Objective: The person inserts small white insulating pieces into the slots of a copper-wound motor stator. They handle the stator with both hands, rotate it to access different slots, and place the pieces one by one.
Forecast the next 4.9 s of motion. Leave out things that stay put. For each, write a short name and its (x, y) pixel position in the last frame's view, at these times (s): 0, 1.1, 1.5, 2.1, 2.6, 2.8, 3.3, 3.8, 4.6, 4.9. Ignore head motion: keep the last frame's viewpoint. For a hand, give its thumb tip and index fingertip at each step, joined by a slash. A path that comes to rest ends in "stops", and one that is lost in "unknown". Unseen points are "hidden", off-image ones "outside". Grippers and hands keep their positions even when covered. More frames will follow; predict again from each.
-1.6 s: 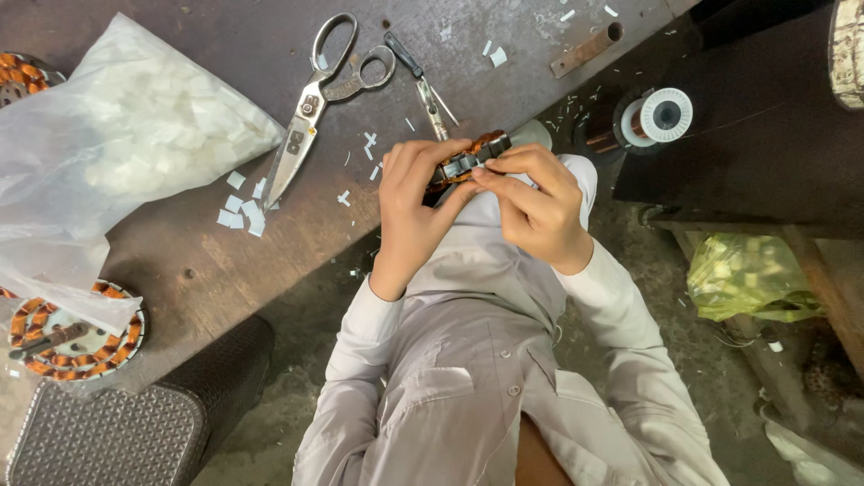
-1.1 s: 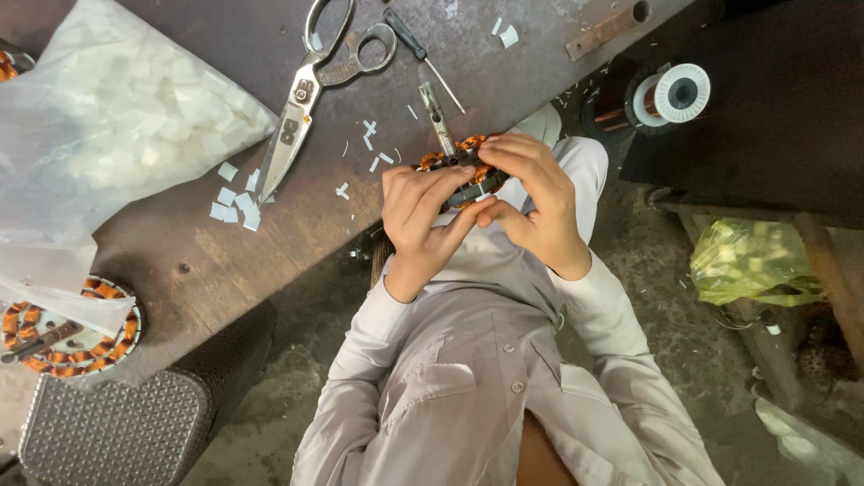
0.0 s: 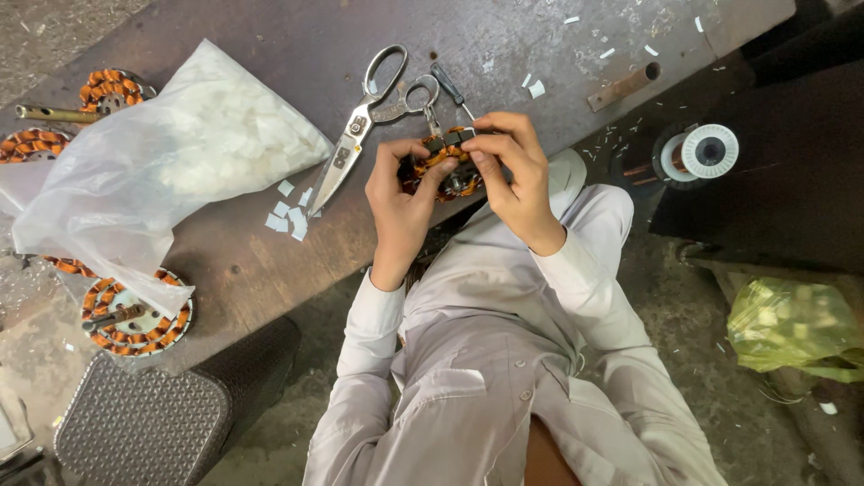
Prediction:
copper-wound motor stator: (445, 165) (435, 151) (444, 177) (444, 177) (444, 177) (444, 177) (449, 185) (480, 188) (484, 201) (486, 201)
small white insulating piece: hidden (265, 187) (352, 175) (382, 187) (413, 184) (442, 166) (458, 168) (493, 183) (501, 206) (500, 203)
small white insulating piece: hidden hidden hidden (344, 193) (279, 263) hidden hidden hidden hidden hidden
left hand: (450, 157)/(421, 150) (261, 188)/(251, 182) (351, 182)/(345, 165) (334, 194)/(335, 177) (263, 247)/(257, 242) (344, 230)/(315, 207) (437, 186)/(414, 166) (469, 202)/(475, 186) (478, 213)/(484, 205) (485, 213)/(487, 206)
right hand: (474, 148)/(470, 140) (448, 144)/(436, 118) (434, 169)/(419, 150) (405, 183)/(388, 179) (416, 186)/(422, 179) (445, 175)/(457, 163) (465, 167)/(469, 162) (514, 192)/(503, 181) (515, 210)/(515, 209) (513, 215)/(506, 208)

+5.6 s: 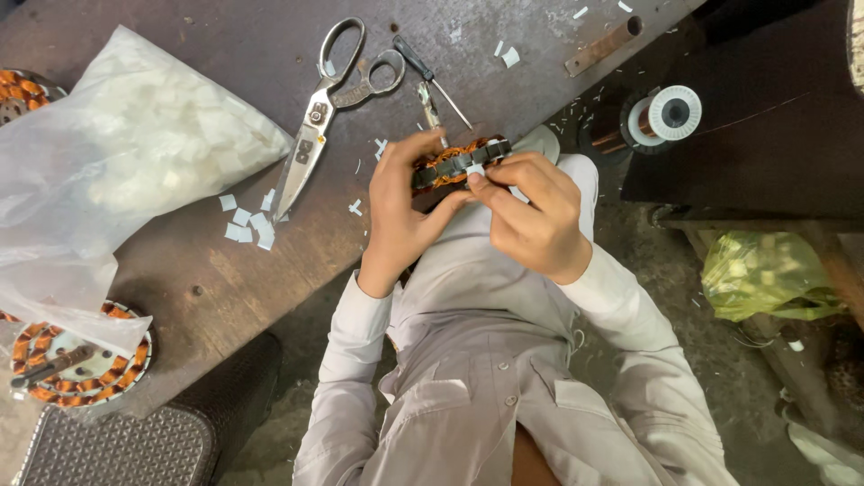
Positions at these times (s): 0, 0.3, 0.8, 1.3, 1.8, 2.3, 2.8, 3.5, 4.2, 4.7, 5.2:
copper-wound motor stator: (459, 163) (456, 156) (462, 168) (459, 197) (464, 197) (437, 150) (414, 137) (389, 157) (438, 145) (476, 148) (481, 147)
small white insulating piece: (475, 170) (468, 160) (470, 173) (477, 220) (480, 226) hidden hidden hidden hidden hidden hidden
small white insulating piece: hidden hidden hidden hidden hidden hidden (243, 234) (363, 168) (462, 148) (494, 161) (486, 161)
left hand: (472, 191)/(445, 150) (479, 187)/(445, 143) (481, 197)/(453, 156) (487, 225)/(457, 198) (503, 237)/(466, 212) (304, 204)/(281, 198) (257, 228)/(247, 223) (337, 180)/(317, 161) (436, 163)/(415, 161) (458, 167)/(451, 164) (467, 168)/(454, 166)
right hand: (490, 185)/(480, 178) (484, 175)/(471, 170) (486, 179)/(479, 181) (473, 254)/(486, 171) (477, 261)/(492, 193) (423, 135)/(442, 101) (409, 137)/(421, 98) (377, 159)/(372, 158) (473, 145)/(472, 144) (511, 160)/(507, 163) (505, 160)/(499, 163)

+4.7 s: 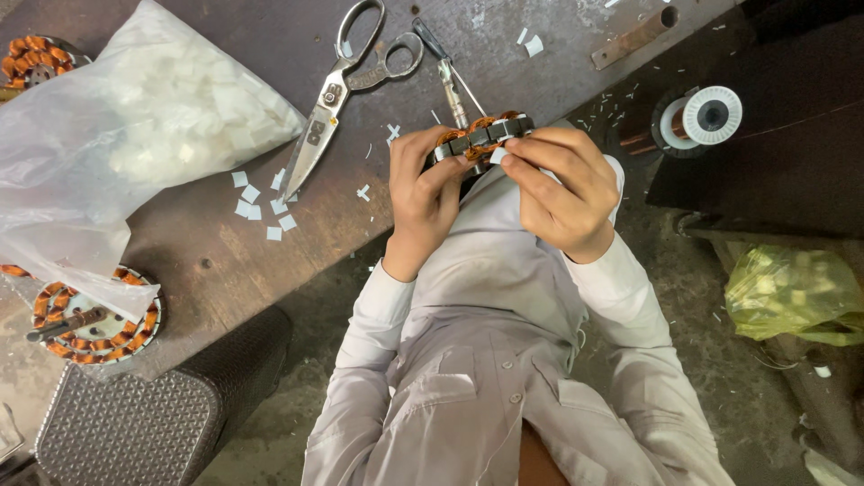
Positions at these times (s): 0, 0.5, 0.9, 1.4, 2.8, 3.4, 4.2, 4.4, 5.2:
copper-wound motor stator: (481, 140) (485, 140) (484, 146) (483, 146) (494, 150) (512, 157) (495, 155) (494, 154) (517, 166)
small white insulating piece: (498, 155) (491, 155) (493, 164) (490, 161) (501, 164) (520, 169) (503, 176) (500, 171) (523, 167)
left hand: (466, 161)/(457, 156) (475, 162)/(459, 158) (475, 165)/(465, 164) (470, 165)/(466, 163) (489, 174)/(481, 172) (508, 180)/(505, 139) (492, 180)/(484, 144) (495, 180)/(488, 142) (510, 182)/(514, 143)
right hand: (517, 155)/(510, 157) (511, 155)/(503, 157) (513, 164)/(505, 167) (517, 165)/(505, 166) (514, 175)/(507, 174) (545, 169)/(534, 167) (521, 174)/(515, 177) (513, 175)/(510, 176) (526, 176)/(519, 169)

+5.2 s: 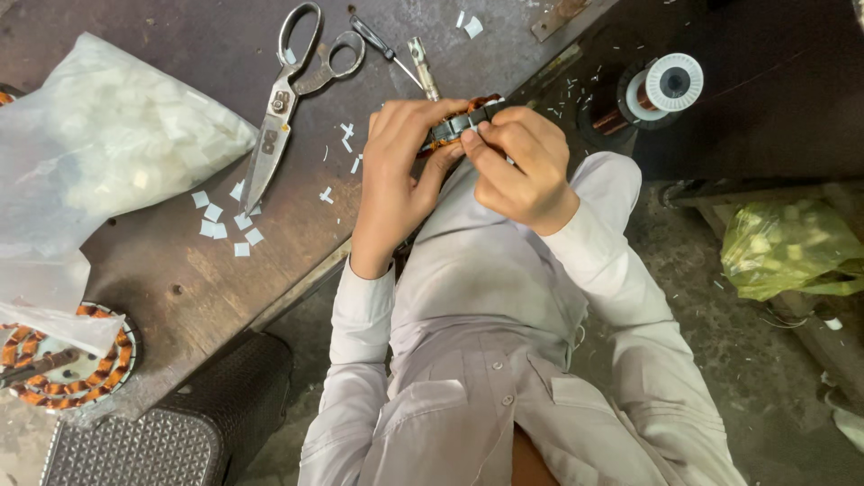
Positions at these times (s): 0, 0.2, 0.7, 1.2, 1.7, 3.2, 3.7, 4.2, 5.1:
copper-wound motor stator: (459, 124) (452, 129) (440, 148) (412, 126) (375, 139) (407, 114) (431, 124) (431, 138) (455, 127)
small white insulating piece: (473, 131) (458, 132) (458, 170) hidden hidden hidden hidden hidden hidden
small white insulating piece: (242, 250) (242, 250) (242, 250) (242, 250) hidden (454, 129) (455, 130) (464, 146) (476, 126)
left hand: (463, 149)/(458, 106) (473, 156)/(449, 112) (472, 172)/(443, 146) (434, 145)/(402, 114) (238, 283)/(219, 275) (391, 116)/(374, 90) (425, 150)/(420, 106) (437, 162)/(428, 122) (463, 167)/(448, 110)
right hand: (478, 141)/(468, 133) (483, 132)/(464, 130) (450, 191)/(464, 125) (425, 149)/(431, 90) (357, 93)/(367, 76) (454, 141)/(460, 128) (470, 138)/(455, 136) (482, 144)/(464, 150) (474, 154)/(465, 137)

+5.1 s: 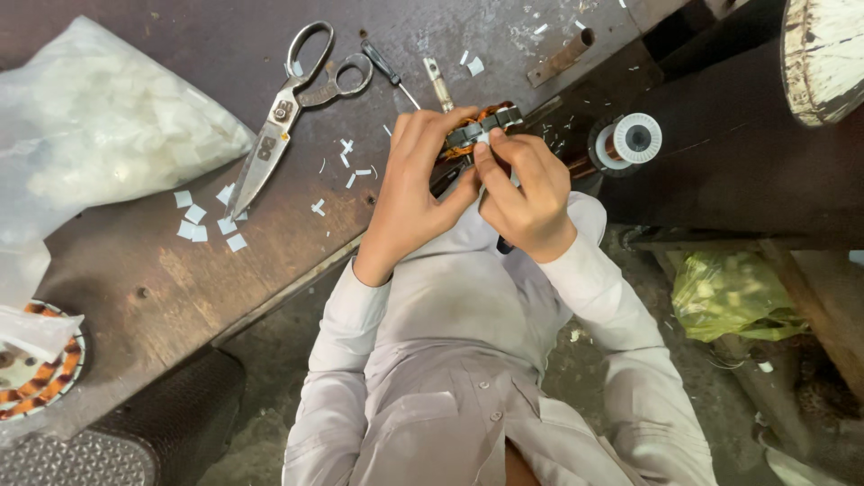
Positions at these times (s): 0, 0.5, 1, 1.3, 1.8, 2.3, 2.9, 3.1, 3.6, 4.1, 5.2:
copper-wound motor stator: (475, 131) (463, 154) (454, 146) (425, 108) (420, 102) (420, 102) (490, 119) (491, 119) (493, 122) (501, 112) (510, 112)
small white insulating piece: (483, 138) (467, 170) hidden hidden hidden hidden hidden hidden hidden hidden hidden
small white insulating piece: (236, 243) (236, 243) (236, 243) (236, 243) (327, 205) (411, 171) (498, 127) (507, 128) (494, 145) (512, 148) (517, 152)
left hand: (477, 171)/(469, 115) (475, 177)/(456, 143) (464, 169)/(438, 128) (269, 210)/(237, 196) (314, 273)/(314, 260) (373, 163)/(322, 126) (488, 135)/(482, 93) (498, 142)/(484, 97) (480, 149)/(481, 106) (497, 140)/(499, 98) (508, 147)/(508, 105)
right hand: (487, 161)/(481, 142) (455, 192)/(482, 125) (453, 181)/(475, 115) (429, 77)/(432, 48) (395, 169)/(389, 141) (422, 181)/(416, 169) (512, 129)/(521, 124) (526, 130)/(531, 126) (512, 141)/(509, 142) (530, 137)/(529, 133) (537, 145)/(528, 142)

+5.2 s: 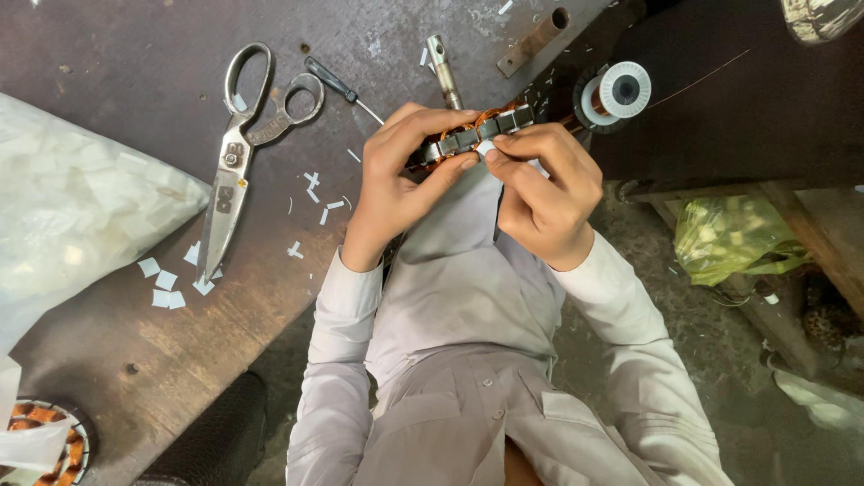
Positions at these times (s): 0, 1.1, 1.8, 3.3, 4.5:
copper-wound motor stator: (470, 138) (471, 126) (471, 130) (383, 114) (338, 213)
small white insulating piece: (486, 149) (483, 131) (477, 127) hidden hidden
left hand: (474, 158)/(467, 114) (474, 144)/(469, 97) (477, 159)/(470, 113) (193, 271)/(157, 265) (284, 171)/(278, 138)
right hand: (505, 152)/(495, 154) (498, 147)/(483, 136) (501, 157)/(485, 139) (351, 99)/(354, 40) (298, 216)/(275, 219)

